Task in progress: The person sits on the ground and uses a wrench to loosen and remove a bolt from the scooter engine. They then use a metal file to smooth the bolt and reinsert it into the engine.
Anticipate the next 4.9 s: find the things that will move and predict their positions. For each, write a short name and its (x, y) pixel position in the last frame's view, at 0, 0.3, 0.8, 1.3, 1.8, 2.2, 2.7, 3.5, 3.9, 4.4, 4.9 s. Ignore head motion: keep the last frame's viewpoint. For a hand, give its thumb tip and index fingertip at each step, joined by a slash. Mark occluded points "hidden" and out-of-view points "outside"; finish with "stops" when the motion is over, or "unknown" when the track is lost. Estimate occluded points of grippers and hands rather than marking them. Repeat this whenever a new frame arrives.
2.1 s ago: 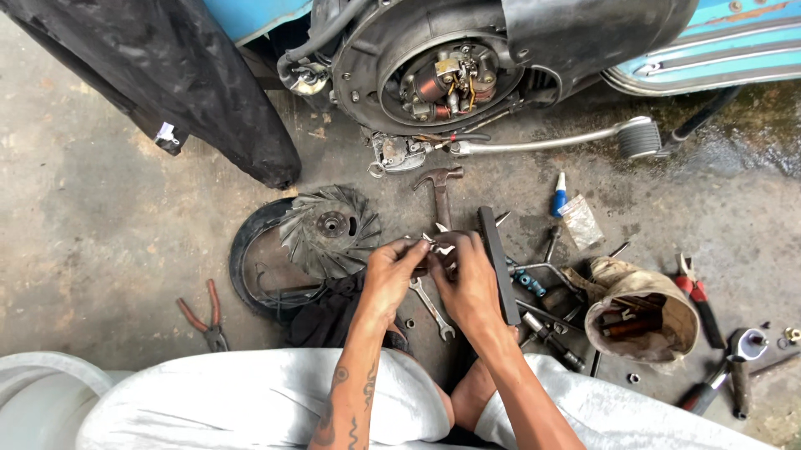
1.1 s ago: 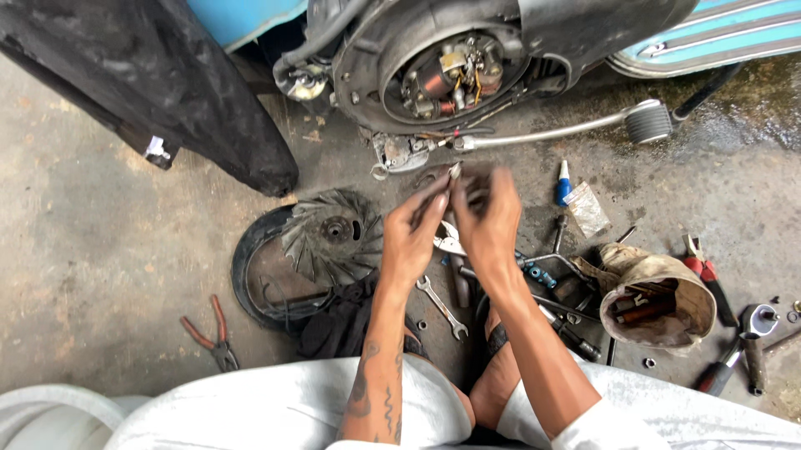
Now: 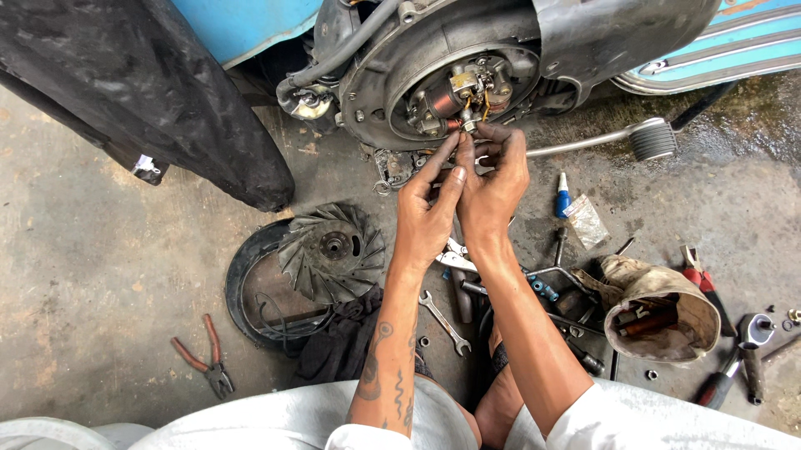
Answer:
small silver hex nut: (468, 125) (469, 125) (455, 221) (448, 253) (443, 277) (446, 275) (447, 277) hidden hidden hidden (478, 155)
left hand: (460, 169)/(455, 134) (462, 168)/(456, 133) (457, 220)/(458, 220) (425, 282)/(431, 290) (440, 280)/(442, 274) (441, 277)/(440, 273) (441, 279)/(443, 272) (440, 253)/(444, 246) (473, 176)/(468, 128) (460, 192)/(462, 185) (463, 166)/(463, 156)
right hand: (467, 135)/(481, 128) (467, 135)/(480, 129) (455, 235)/(465, 228) (433, 305)/(447, 294) (445, 292)/(455, 281) (447, 290)/(457, 279) (448, 290)/(456, 279) (450, 268)/(451, 258) (485, 159)/(482, 122) (468, 208)/(472, 187) (475, 162)/(490, 155)

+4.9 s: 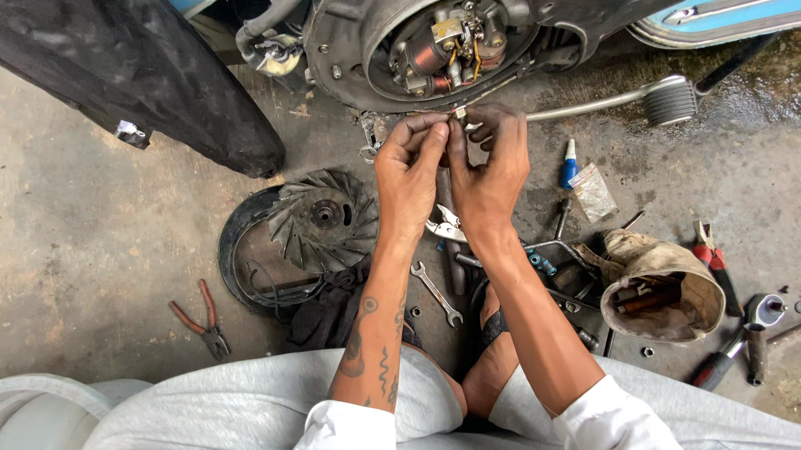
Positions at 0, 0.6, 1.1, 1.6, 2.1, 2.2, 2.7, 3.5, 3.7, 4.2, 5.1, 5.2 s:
small silver hex nut: (459, 112) (453, 83) (454, 83) (453, 82) (458, 82) (457, 81) (457, 84) (456, 81) (455, 82) (456, 81) (452, 83) (450, 83)
left hand: (444, 126)/(445, 114) (433, 118)/(439, 90) (435, 119)/(439, 88) (435, 119)/(439, 90) (434, 119)/(439, 89) (433, 118)/(438, 90) (431, 120)/(438, 91) stops
right hand: (455, 120)/(471, 112) (451, 92)/(465, 89) (452, 91)/(464, 88) (452, 92)/(465, 88) (449, 91)/(467, 91) (451, 89)/(464, 93) (450, 91)/(464, 95) (448, 91)/(463, 101) (450, 94)/(463, 102) (448, 89)/(461, 102) (466, 79)/(450, 104) (466, 79)/(452, 105)

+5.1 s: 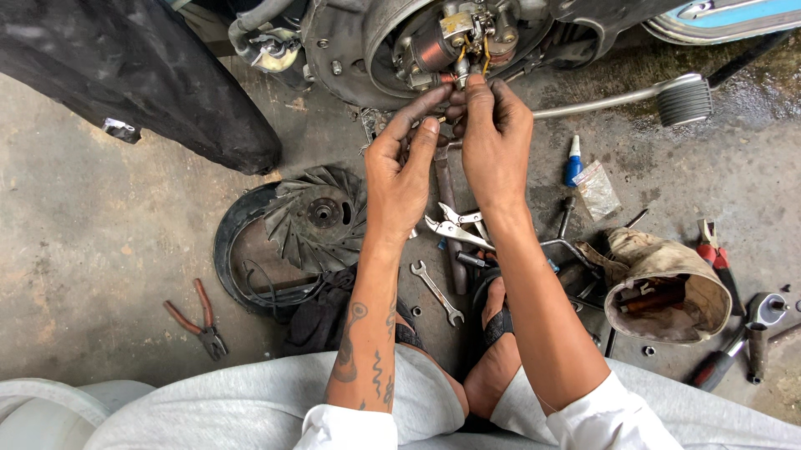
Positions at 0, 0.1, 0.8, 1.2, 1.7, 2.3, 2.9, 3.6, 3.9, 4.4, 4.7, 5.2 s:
small silver hex nut: (462, 81) (460, 81) (466, 81) (462, 80) (464, 81) (462, 81) (462, 78) (472, 80) (472, 100) (430, 282) (438, 268) (434, 267)
dark-handled wire brush: hidden hidden hidden hidden hidden hidden hidden hidden hidden (508, 247) (513, 240) (507, 230)
left hand: (432, 121)/(443, 89) (433, 121)/(443, 91) (431, 116)/(442, 85) (433, 119)/(444, 89) (433, 117)/(444, 89) (428, 119)/(439, 92) (432, 118)/(440, 91) (439, 117)/(450, 86) (446, 123)/(454, 94) (436, 288)/(427, 276) (436, 266)/(432, 262) (428, 257)/(435, 257)
right hand: (476, 77)/(459, 103) (477, 77)/(461, 104) (477, 84)/(455, 93) (474, 77)/(464, 99) (476, 77)/(455, 95) (468, 78)/(461, 95) (472, 75)/(457, 108) (462, 83)/(472, 96) (461, 109)/(487, 103) (470, 284)/(467, 274) (513, 267)/(512, 262) (509, 257)/(515, 245)

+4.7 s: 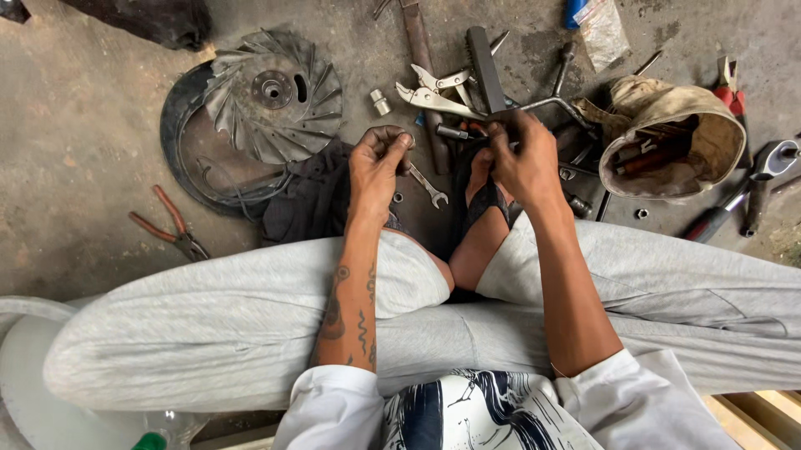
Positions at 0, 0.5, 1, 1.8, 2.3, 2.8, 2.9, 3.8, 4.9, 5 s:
small silver hex nut: (409, 141) (405, 140) (422, 127) (434, 135) (431, 132) (430, 132) (430, 131) (428, 130) (423, 127) (422, 127)
dark-handled wire brush: (492, 90) (487, 81) (473, 96) (448, 119) (442, 119) (428, 122) (433, 121) (441, 120) (435, 117) (434, 117)
left hand: (406, 138)/(402, 134) (396, 129)/(406, 128) (423, 137)/(424, 112) (441, 143)/(433, 121) (434, 137)/(431, 126) (416, 127)/(426, 138) (416, 125)/(427, 139) (428, 136)/(426, 119) (423, 128)/(421, 127) (420, 124)/(422, 132)
right hand: (493, 127)/(493, 123) (491, 118)/(498, 102) (465, 135)/(486, 122) (446, 138)/(461, 121) (441, 138)/(451, 120) (433, 145)/(440, 124) (439, 146)/(443, 125) stops

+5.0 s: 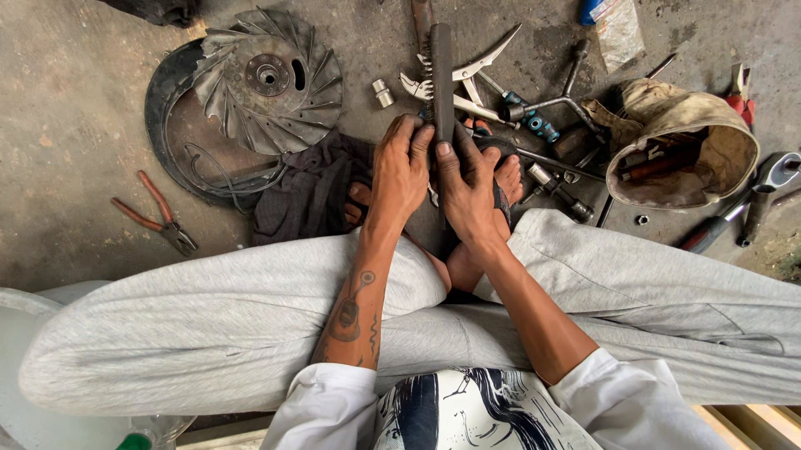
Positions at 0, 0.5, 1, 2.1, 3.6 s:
small silver hex nut: (430, 126) (427, 124) (432, 125) (436, 124) (447, 131)
left hand: (430, 123)/(430, 131) (424, 124)/(426, 116) (436, 134)/(429, 115) (438, 129)/(432, 118) (441, 140)/(442, 116)

